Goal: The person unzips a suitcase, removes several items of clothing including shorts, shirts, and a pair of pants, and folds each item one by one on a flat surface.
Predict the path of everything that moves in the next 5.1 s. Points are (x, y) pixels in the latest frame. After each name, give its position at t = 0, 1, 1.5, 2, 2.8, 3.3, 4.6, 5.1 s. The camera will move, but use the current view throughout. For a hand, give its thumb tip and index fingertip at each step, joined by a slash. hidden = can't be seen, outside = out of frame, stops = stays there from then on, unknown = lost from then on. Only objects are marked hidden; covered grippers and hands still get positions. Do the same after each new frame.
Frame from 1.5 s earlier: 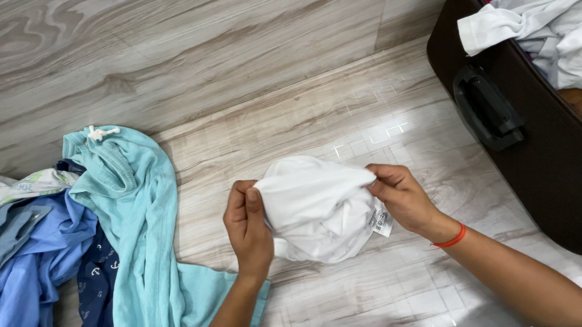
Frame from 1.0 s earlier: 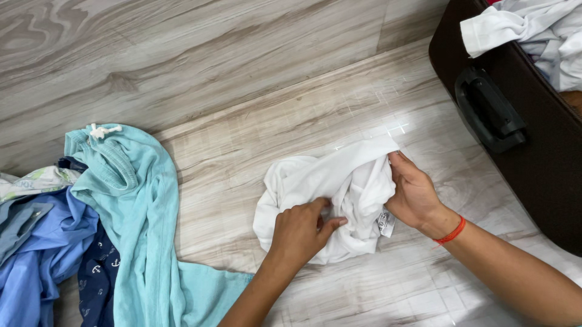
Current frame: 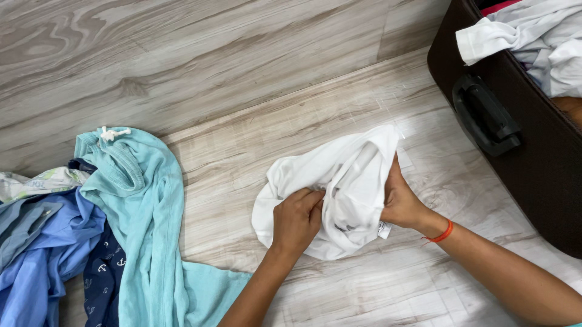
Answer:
plain white T-shirt: (335, 191) (326, 202) (341, 193) (338, 216) (359, 262) hidden (322, 163) (309, 177)
left hand: (320, 201)/(324, 192) (338, 215)/(310, 167) (319, 200)/(289, 164) (261, 193)/(255, 194) (208, 202)/(208, 190) (230, 202)/(158, 180) (295, 116)/(262, 110) (294, 133)/(296, 123)
right hand: (362, 196)/(374, 140) (365, 210)/(363, 166) (379, 200)/(370, 166) (435, 130)/(438, 118) (440, 129)/(411, 116) (444, 167)/(464, 99) (331, 289)/(309, 241) (347, 301)/(320, 284)

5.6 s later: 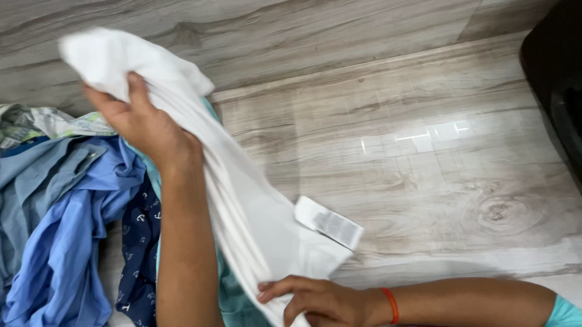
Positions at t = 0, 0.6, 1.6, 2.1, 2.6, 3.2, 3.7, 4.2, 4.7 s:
plain white T-shirt: (241, 195) (189, 208) (225, 175) stops
white long-sleeve shirt with deer print: hidden hidden outside (356, 153) (344, 137) (356, 185) (386, 163) (340, 150) (323, 160)
left hand: (146, 81)/(114, 66) (210, 135)/(176, 112) (415, 158)/(407, 135) (334, 151)/(334, 144) (278, 142)/(278, 133) (339, 187)/(345, 191) (258, 123)/(263, 115) (244, 49)/(248, 19) (370, 207)/(369, 189)
right hand: (308, 312)/(293, 319) outside/(225, 297) outside (402, 161)/(394, 147) (446, 129)/(437, 135) (394, 176)/(384, 162) (511, 172)/(508, 166) (506, 200)/(518, 190) (419, 157)/(413, 146)

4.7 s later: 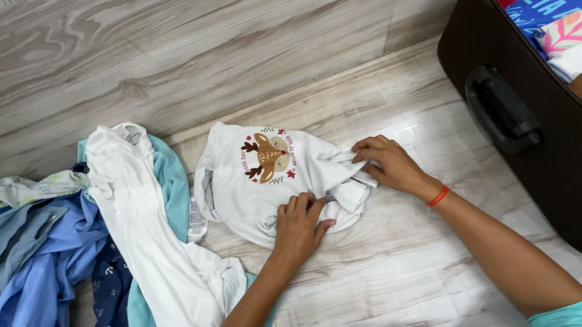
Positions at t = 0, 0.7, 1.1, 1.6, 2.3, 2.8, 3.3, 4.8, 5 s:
white long-sleeve shirt with deer print: (277, 182) (263, 194) (255, 211) (30, 243) (118, 228) (159, 209) (165, 198) stops
left hand: (327, 220)/(323, 203) (244, 179)/(228, 164) (228, 163)/(222, 162) outside (160, 175)/(135, 158) (157, 179)/(133, 162) (222, 148)/(208, 138) (329, 167)/(323, 159) (338, 177)/(333, 163)
right hand: (363, 166)/(354, 156) (348, 224)/(331, 201) (338, 252)/(319, 236) outside outside/(200, 302) (270, 304)/(235, 279) outside (357, 245)/(339, 209) (400, 195)/(390, 156)

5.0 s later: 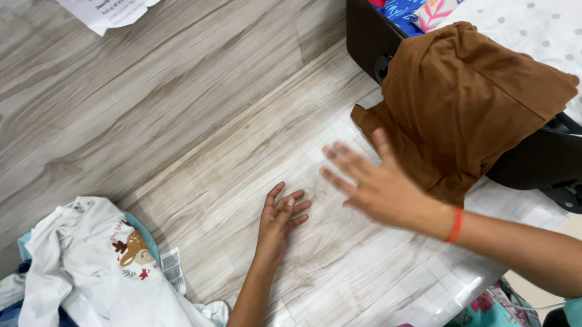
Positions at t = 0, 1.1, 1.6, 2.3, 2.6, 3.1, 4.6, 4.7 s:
brown pants: (459, 109) (338, 179) (310, 189) (270, 188) (267, 191) (275, 179) stops
left hand: (289, 199)/(284, 185) (266, 202)/(267, 189) (251, 208)/(249, 190) (120, 250)/(122, 232) (141, 224)/(117, 216) (260, 204)/(235, 183) (247, 208)/(241, 189) (247, 208)/(241, 190)
right hand: (350, 201)/(330, 167) (282, 236)/(272, 198) (261, 232)/(248, 191) (397, 101)/(369, 67) (331, 134)/(315, 112) (264, 209)/(244, 185) (264, 201)/(261, 189) (264, 201)/(260, 189)

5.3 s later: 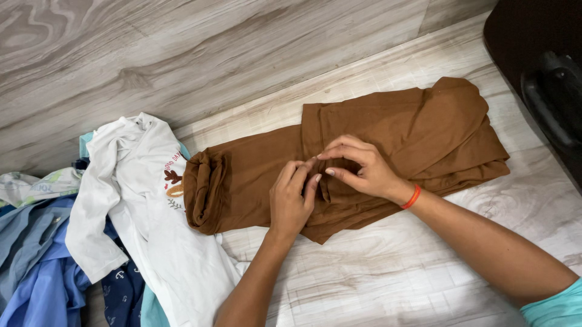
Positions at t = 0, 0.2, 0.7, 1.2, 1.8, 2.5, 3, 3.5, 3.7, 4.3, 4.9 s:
brown pants: (346, 163) (345, 164) (346, 165) (345, 164) (351, 160) (370, 166) (358, 165) (350, 170) (346, 172) (321, 156) (323, 175)
left hand: (317, 176)/(314, 162) (317, 176)/(317, 168) (315, 177)/(317, 168) (313, 178)/(310, 177) (317, 186)/(305, 191) (310, 172)/(302, 157) (277, 153)/(265, 129) (272, 144)/(276, 137) (275, 161)/(286, 149) (137, 160)/(149, 166) (225, 226)/(211, 231)
right hand: (329, 173)/(322, 162) (326, 174)/(321, 175) (327, 176)/(320, 175) (323, 181)/(317, 177) (321, 167)/(321, 143) (534, 34)/outside (469, 101)/(487, 98) (396, 130)/(391, 107) (350, 164)/(334, 130) (479, 117)/(480, 108) (433, 176)/(435, 152)

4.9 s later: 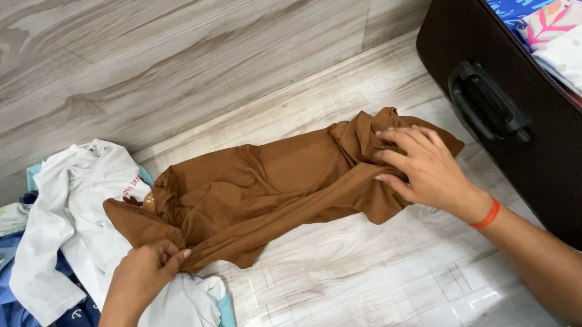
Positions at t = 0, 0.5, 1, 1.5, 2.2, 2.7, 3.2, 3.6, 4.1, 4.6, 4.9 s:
brown pants: (282, 191) (283, 183) (290, 186) (294, 189) (293, 188) (292, 193) (53, 284) (135, 298) (129, 295) (131, 225) (118, 177)
left hand: (188, 254)/(174, 262) (198, 215)/(175, 209) (204, 229)/(170, 224) (199, 226)/(183, 229) (203, 218)/(189, 218) (185, 215)/(175, 214) outside (135, 204)/(117, 195) (146, 208)/(121, 190) (144, 206)/(122, 191) (175, 180)/(147, 168)
right hand: (380, 181)/(379, 159) (365, 193)/(360, 160) (366, 194)/(362, 163) (367, 193)/(363, 165) (368, 192)/(361, 167) (380, 191)/(389, 177) outside/(276, 301) outside outside outside (548, 258)/(541, 221)

